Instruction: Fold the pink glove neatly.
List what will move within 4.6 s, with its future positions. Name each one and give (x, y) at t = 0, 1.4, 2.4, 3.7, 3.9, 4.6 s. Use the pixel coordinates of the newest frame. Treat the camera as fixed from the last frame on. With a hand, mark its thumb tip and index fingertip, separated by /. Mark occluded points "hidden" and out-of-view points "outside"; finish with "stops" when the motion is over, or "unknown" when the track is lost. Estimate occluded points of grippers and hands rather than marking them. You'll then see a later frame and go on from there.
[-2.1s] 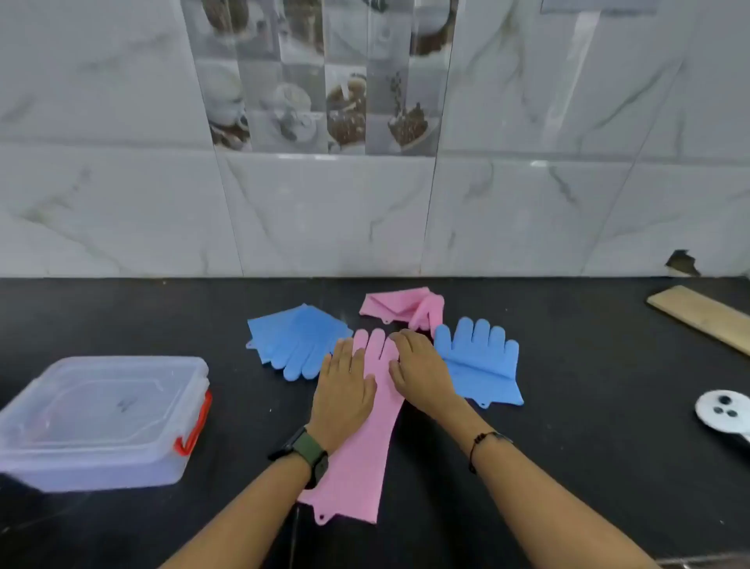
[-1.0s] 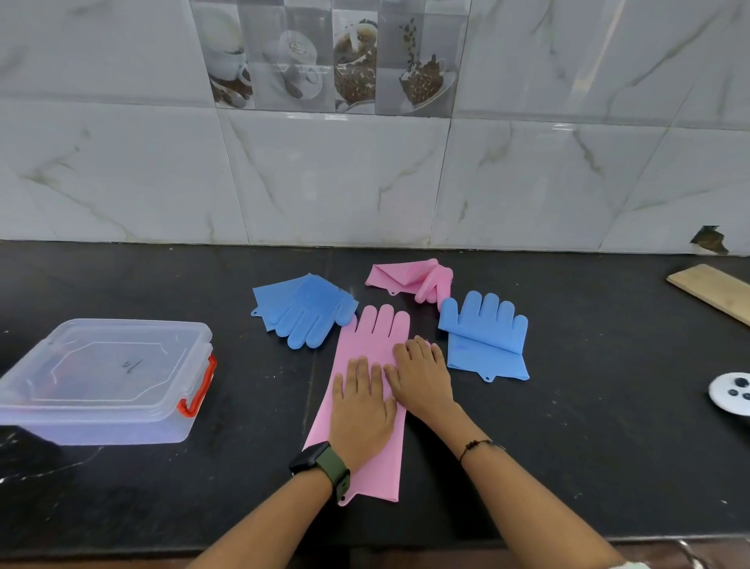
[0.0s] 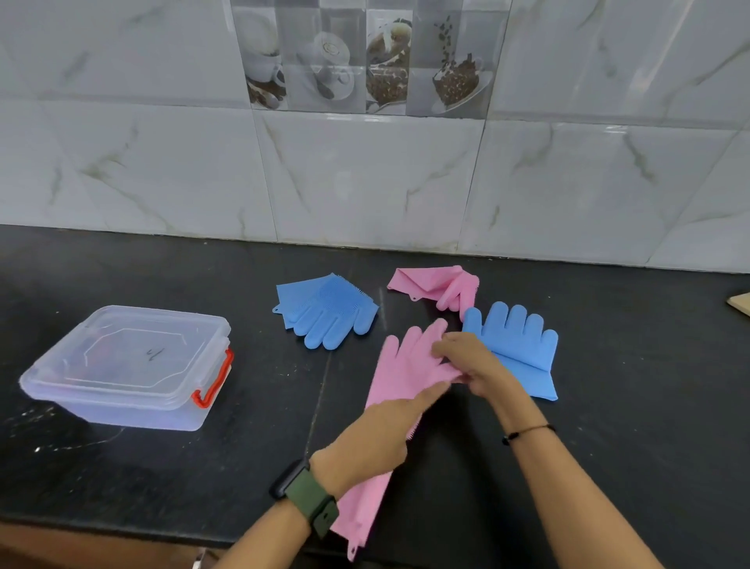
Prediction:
pink rubber glove: (389, 422) (426, 409) (426, 409) (466, 444) (467, 447) (472, 460)
pink rubber glove: (436, 285) (436, 285) (434, 284) (414, 412) (414, 411) (419, 402)
left hand: (403, 426)/(446, 376) (442, 471)/(408, 428) (447, 448)/(438, 396) (403, 352)/(410, 355) (421, 355)/(422, 352) (402, 334)/(406, 334)
right hand: (435, 356)/(445, 353) (391, 338)/(398, 313) (450, 272)/(485, 256) (455, 292)/(446, 323) (448, 302)/(450, 330) (441, 337)/(449, 333)

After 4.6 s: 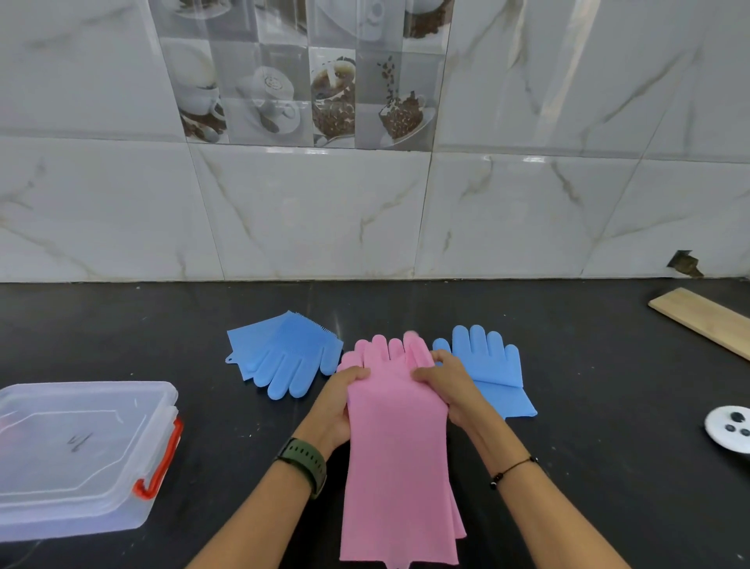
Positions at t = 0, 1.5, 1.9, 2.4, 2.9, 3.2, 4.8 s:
left hand: (374, 375)/(377, 373) (345, 396)/(344, 389) (352, 433)/(354, 428) (350, 472)/(359, 491) (353, 481)/(354, 465) (354, 477)/(352, 455) (357, 465)/(367, 446)
right hand: (413, 372)/(421, 367) (419, 369)/(427, 369) (424, 414)/(433, 413) (431, 470)/(435, 457) (444, 468)/(442, 457) (440, 475)/(443, 432) (439, 469)/(418, 448)

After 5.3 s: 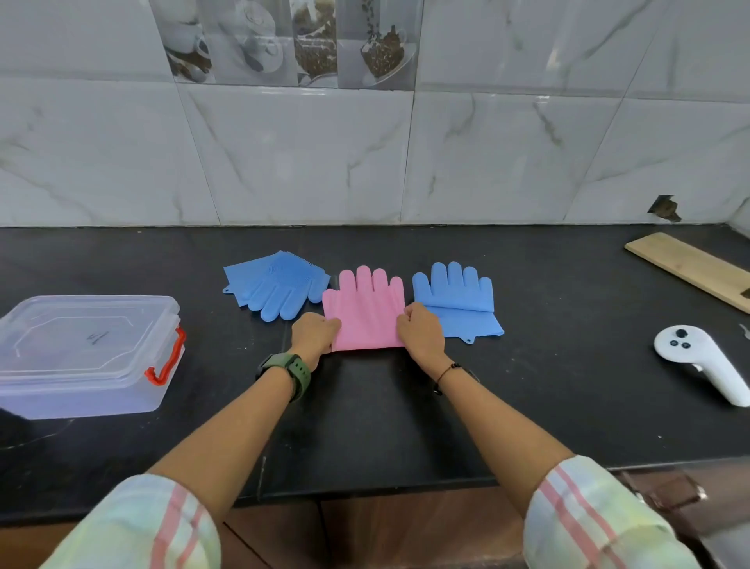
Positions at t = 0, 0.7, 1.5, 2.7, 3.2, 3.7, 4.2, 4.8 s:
left hand: (331, 322)/(330, 330) (322, 320)/(316, 303) (333, 351)/(345, 312) (330, 296)/(327, 297) (362, 298)/(362, 285) (363, 288)/(363, 298) (359, 307)/(356, 294) (355, 318)/(358, 306)
right hand: (405, 317)/(404, 323) (405, 316)/(399, 291) (404, 327)/(380, 309) (387, 292)/(404, 275) (370, 300)/(374, 283) (376, 298)/(386, 282) (368, 304)/(379, 295) (369, 311)/(367, 304)

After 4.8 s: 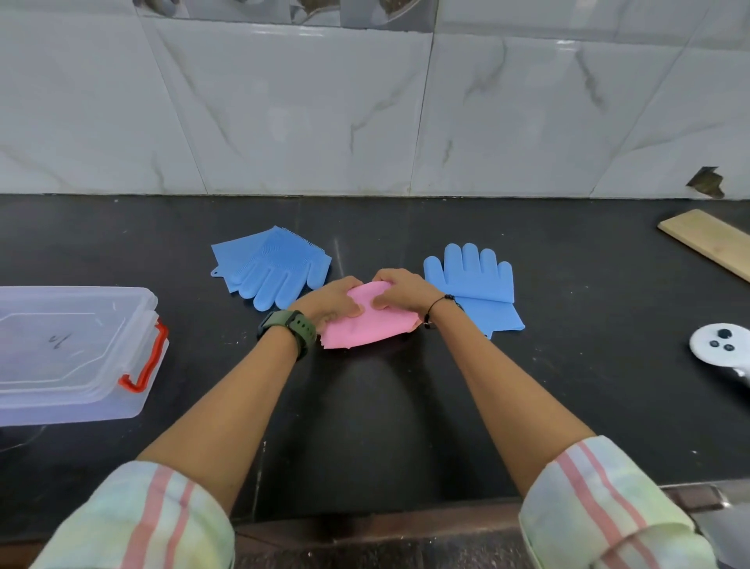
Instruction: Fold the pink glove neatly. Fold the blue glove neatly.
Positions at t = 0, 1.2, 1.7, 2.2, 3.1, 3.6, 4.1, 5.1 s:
pink rubber glove: (368, 318) (217, 396) (224, 381) (206, 383) stops
blue rubber glove: (476, 287) (476, 287) (476, 287) (476, 287) (449, 294) (402, 310) (399, 352) (406, 373)
left hand: (360, 310)/(363, 295) (174, 399)/(167, 386) (194, 387)/(185, 360) (353, 308)/(349, 304) (450, 252)/(439, 239) (377, 258)/(379, 267) (362, 368)/(364, 353) (401, 310)/(389, 283)
right hand: (375, 302)/(372, 293) (173, 347)/(187, 340) (180, 320)/(187, 305) (389, 281)/(395, 264) (458, 253)/(453, 249) (416, 276)/(399, 285) (431, 289)/(430, 298) (412, 306)/(415, 284)

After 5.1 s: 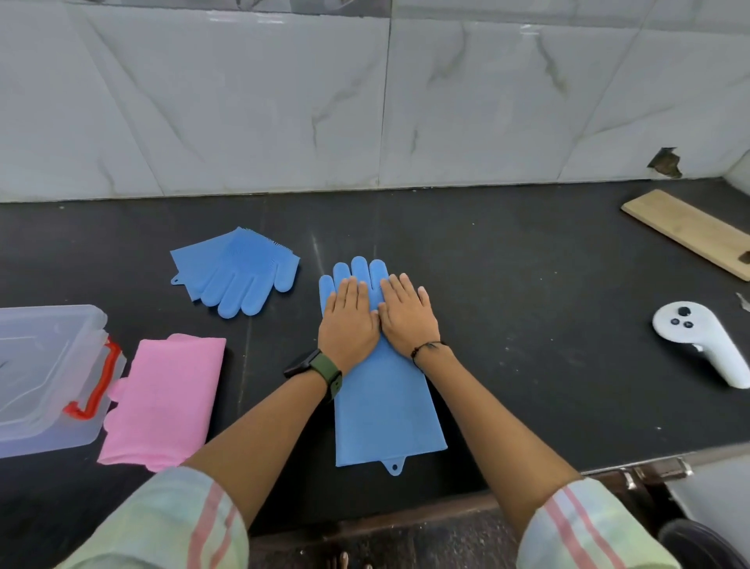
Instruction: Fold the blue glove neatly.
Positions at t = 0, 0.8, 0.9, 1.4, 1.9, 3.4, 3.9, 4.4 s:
blue rubber glove: (236, 270) (237, 265) (238, 265) (237, 262) (310, 274) (377, 365) (380, 366) (383, 368)
left hand: (373, 308)/(360, 280) (215, 273)/(243, 249) (210, 276)/(240, 256) (203, 234)/(222, 233) (237, 163)/(260, 189) (342, 342)/(349, 339) (335, 378)/(340, 375) (333, 390)/(340, 389)
right hand: (384, 302)/(386, 279) (277, 277)/(267, 275) (275, 277)/(270, 274) (293, 231)/(281, 235) (393, 182)/(381, 188) (410, 305)/(418, 298) (422, 378)/(429, 379) (428, 382)/(434, 384)

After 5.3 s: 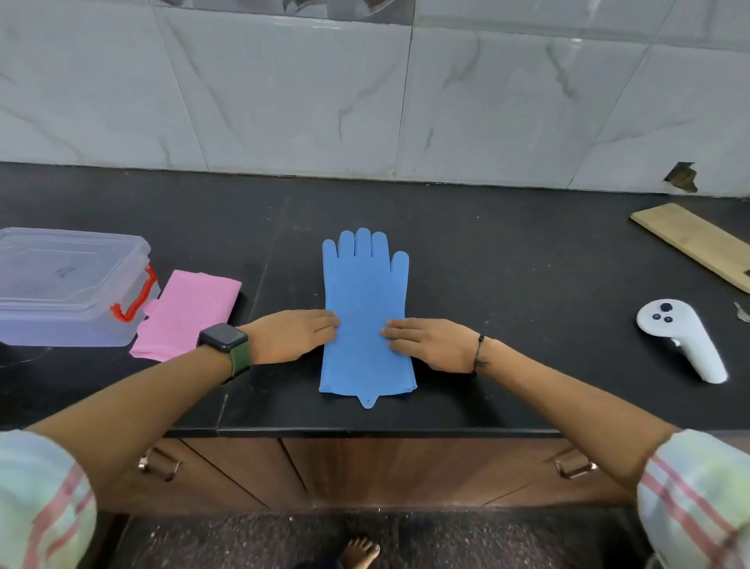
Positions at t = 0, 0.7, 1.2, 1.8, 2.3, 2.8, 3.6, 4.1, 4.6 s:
blue rubber glove: (364, 317) (362, 285) (365, 285) (363, 286) (361, 276) (352, 300) (352, 304) (356, 309) (349, 310)
left hand: (311, 331)/(340, 322) (333, 297)/(322, 309) (324, 293)/(325, 274) (314, 302)/(340, 288) (324, 287)/(337, 280) (308, 295)/(326, 307) (322, 284)/(310, 294) (328, 320)/(325, 301) (333, 293)/(317, 281)
right hand: (410, 343)/(386, 336) (396, 293)/(410, 300) (397, 288)/(401, 279) (413, 305)/(385, 282) (411, 311)/(386, 281) (389, 300)/(404, 322) (390, 283)/(395, 263) (391, 297)/(386, 285) (360, 290)/(388, 279)

